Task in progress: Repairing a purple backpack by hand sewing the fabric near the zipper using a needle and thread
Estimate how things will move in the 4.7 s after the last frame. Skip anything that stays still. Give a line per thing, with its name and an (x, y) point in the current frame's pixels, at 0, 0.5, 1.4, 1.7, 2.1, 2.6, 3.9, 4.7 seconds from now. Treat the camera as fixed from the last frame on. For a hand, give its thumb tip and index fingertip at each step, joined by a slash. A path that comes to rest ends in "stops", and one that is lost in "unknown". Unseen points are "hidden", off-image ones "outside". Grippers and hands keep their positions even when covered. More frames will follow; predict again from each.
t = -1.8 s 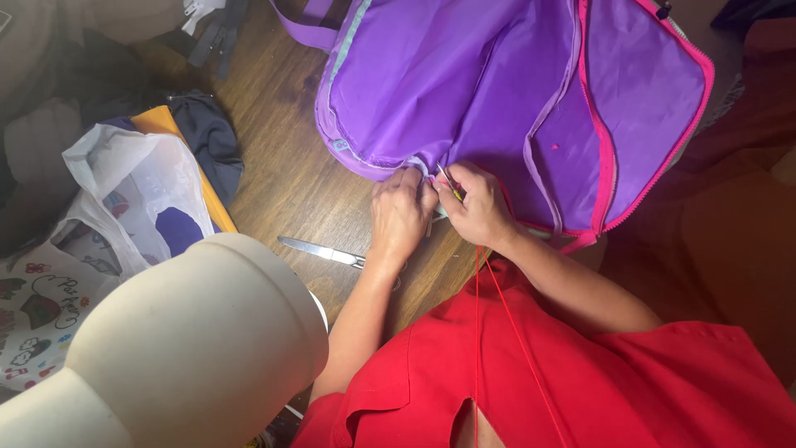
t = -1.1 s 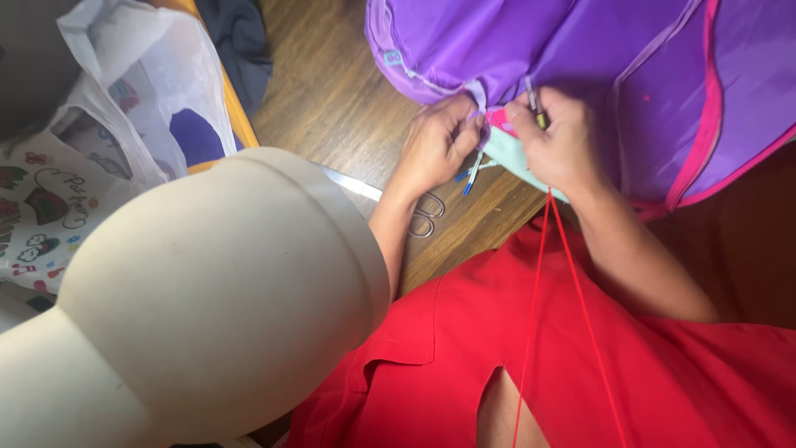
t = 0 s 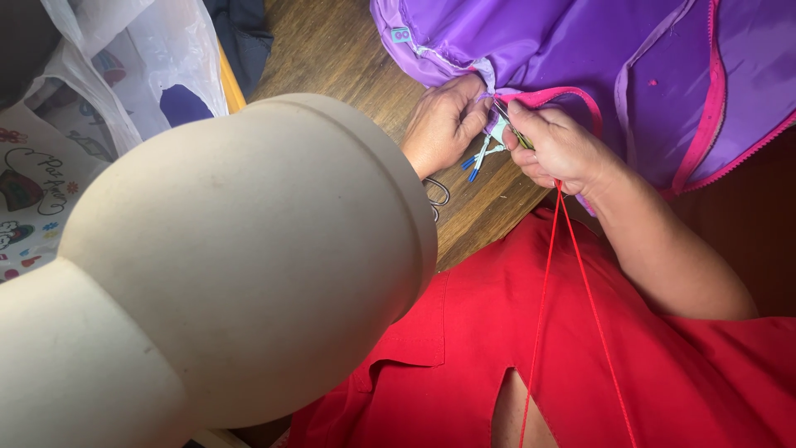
purple backpack: (591, 72) (593, 69) (591, 67) (593, 66) (595, 62) (600, 58) (632, 20) (633, 5)
yellow thread snips on red cord: (515, 128) (512, 125) (516, 135) (514, 131) (512, 133) (511, 135) (515, 139) (527, 107)
left hand: (486, 101)/(469, 110) (485, 104)/(469, 112) (486, 100)/(468, 113) (487, 103)/(480, 111) (489, 101)/(482, 111) (493, 98)/(480, 112) (498, 97)/(483, 109) (501, 105)/(484, 116)
right hand: (512, 100)/(511, 144) (505, 97)/(513, 139) (508, 106)/(504, 149) (504, 102)/(500, 145) (506, 101)/(499, 145) (505, 101)/(496, 143) (512, 104)/(499, 145) (509, 103)/(519, 95)

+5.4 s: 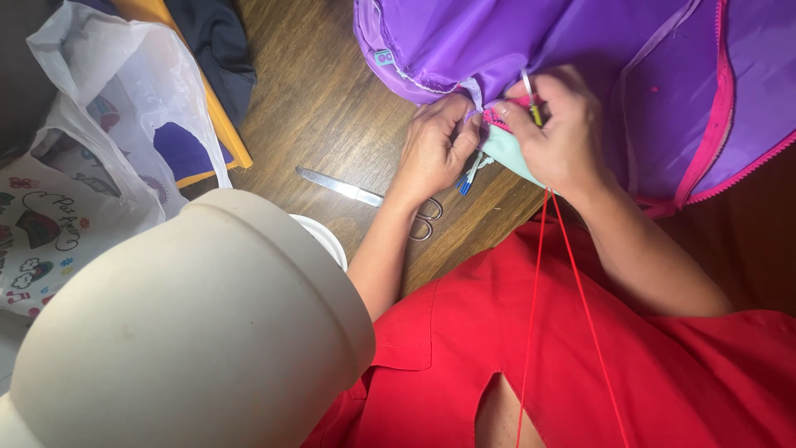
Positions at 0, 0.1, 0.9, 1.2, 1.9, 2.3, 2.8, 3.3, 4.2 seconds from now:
purple backpack: (585, 75) (579, 78) (585, 89) (587, 88) (589, 87) (589, 85) (591, 86) (599, 83) (635, 60)
yellow thread snips on red cord: (534, 106) (556, 115) (500, 156) (496, 157) (503, 157) (502, 154) (497, 160) (498, 169) (516, 158)
left hand: (476, 119)/(468, 131) (474, 120)/(463, 129) (476, 123)/(470, 132) (477, 127)/(469, 135) (478, 128)/(469, 139) (479, 127)/(470, 138) (480, 124)/(475, 134) (489, 127)/(486, 138) (499, 127)/(487, 131)
right hand: (500, 105)/(514, 97) (532, 96)/(540, 88) (504, 124)/(481, 165) (495, 122)/(481, 164) (492, 127)/(490, 166) (493, 123)/(485, 163) (496, 123)/(482, 165) (503, 133)/(486, 171) (508, 151)/(516, 147)

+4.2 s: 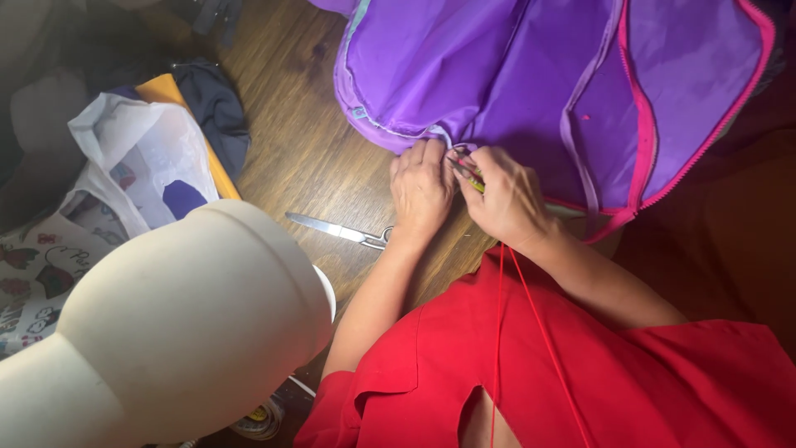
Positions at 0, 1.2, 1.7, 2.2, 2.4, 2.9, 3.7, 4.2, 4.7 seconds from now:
purple backpack: (547, 90) (528, 108) (524, 108) (522, 110) (518, 108) stops
yellow thread snips on red cord: (471, 178) (509, 151) (509, 143) (506, 138) (511, 205) (476, 167) (477, 166) (481, 169) (473, 163)
left hand: (451, 152)/(443, 158) (446, 151)/(436, 160) (445, 155)/(435, 164) (445, 148)/(446, 143) (456, 151)/(446, 143) (445, 136)/(445, 139) (439, 126)/(435, 135) (449, 134)/(446, 139) (444, 133)/(444, 136)
right hand: (463, 173)/(469, 169) (481, 152)/(483, 167) (475, 145)/(481, 160) (477, 134)/(476, 131) (482, 213)/(489, 192) (469, 180)/(469, 151) (462, 171)/(463, 150) (465, 175)/(465, 151) (460, 170)/(459, 151)

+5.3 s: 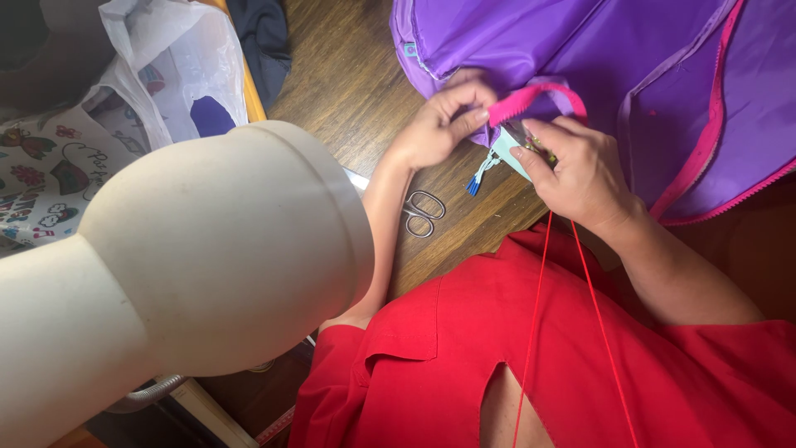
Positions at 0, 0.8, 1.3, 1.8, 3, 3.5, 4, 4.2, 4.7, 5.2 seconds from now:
purple backpack: (599, 85) (602, 96) (584, 101) (572, 100) (558, 107) (562, 112) (564, 111) (568, 108) (589, 79) (609, 74)
yellow thread snips on red cord: (532, 143) (523, 160) (502, 144) (497, 147) (485, 183) (479, 176) (468, 171) hidden hidden hidden
left hand: (491, 113)/(495, 118) (493, 150)/(486, 141) (475, 158)/(480, 156) (467, 150)/(469, 149) (440, 154)/(447, 155) (437, 148)/(447, 153) (437, 151)/(450, 158) (450, 153)/(452, 155) (453, 154)/(459, 159) (478, 176)/(475, 175)
right hand: (515, 149)/(523, 122) (505, 166)/(517, 141) (491, 140)/(484, 136) (485, 143)/(482, 138) (478, 153)/(465, 186) (467, 147)/(458, 172) (457, 155)/(453, 171) (461, 154)/(460, 170) (460, 148)/(457, 170) (482, 180)/(464, 176)

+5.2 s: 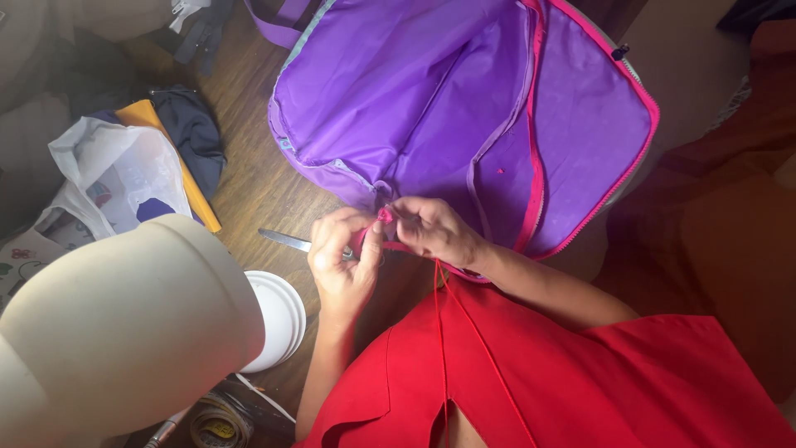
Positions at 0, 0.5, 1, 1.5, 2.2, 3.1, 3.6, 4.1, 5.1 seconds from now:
purple backpack: (466, 124) (471, 130) (466, 124) (468, 120) (466, 116) (445, 119) (431, 120) (437, 115) (429, 73)
yellow thread snips on red cord: hidden (449, 208) hidden hidden hidden (489, 268) (530, 299) (594, 266) outside
left hand: (382, 223)/(379, 223) (429, 226)/(423, 217) (389, 190)/(375, 179) (367, 203)/(349, 194) (371, 202)/(373, 191) (355, 184)/(355, 182) (357, 153)/(344, 167) (485, 208)/(476, 195) (512, 27)/(511, 27)
right hand: (393, 226)/(383, 225) (428, 214)/(422, 214) (449, 204)/(439, 194) (377, 205)/(386, 194) (382, 192)/(386, 194) (450, 226)/(446, 239) (486, 256)/(475, 263) (580, 220)/(567, 223) (519, 19)/outside

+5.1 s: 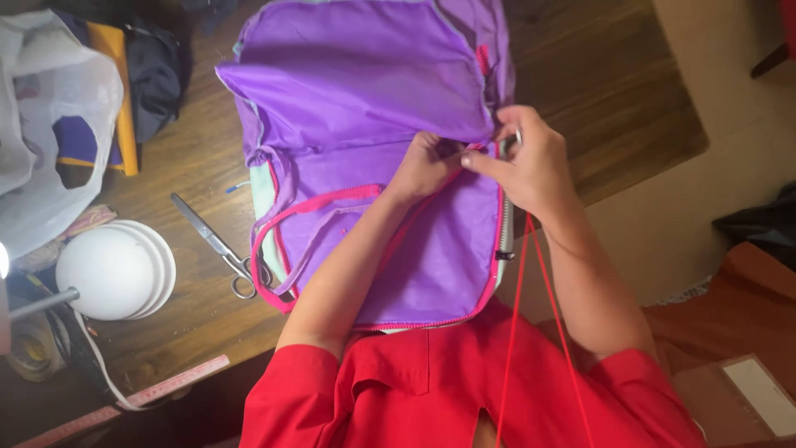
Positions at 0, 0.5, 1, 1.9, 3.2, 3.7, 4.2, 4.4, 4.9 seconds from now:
purple backpack: (376, 156) (385, 154) (393, 143) (374, 145) (335, 144) stops
yellow thread snips on red cord: (515, 147) (525, 159) (545, 214) (476, 242) (450, 171) (441, 164) (435, 165) stops
left hand: (472, 156)/(468, 158) (493, 135)/(492, 128) (482, 113)/(487, 117) (474, 111)/(459, 118) (435, 125)/(432, 122) (421, 124)/(428, 120) stops
right hand: (467, 161)/(497, 119) (495, 100)/(513, 76) (537, 143)/(543, 131) (495, 239)/(494, 236) (453, 145)/(442, 170) (448, 135)/(426, 155) (441, 136)/(425, 156) stops

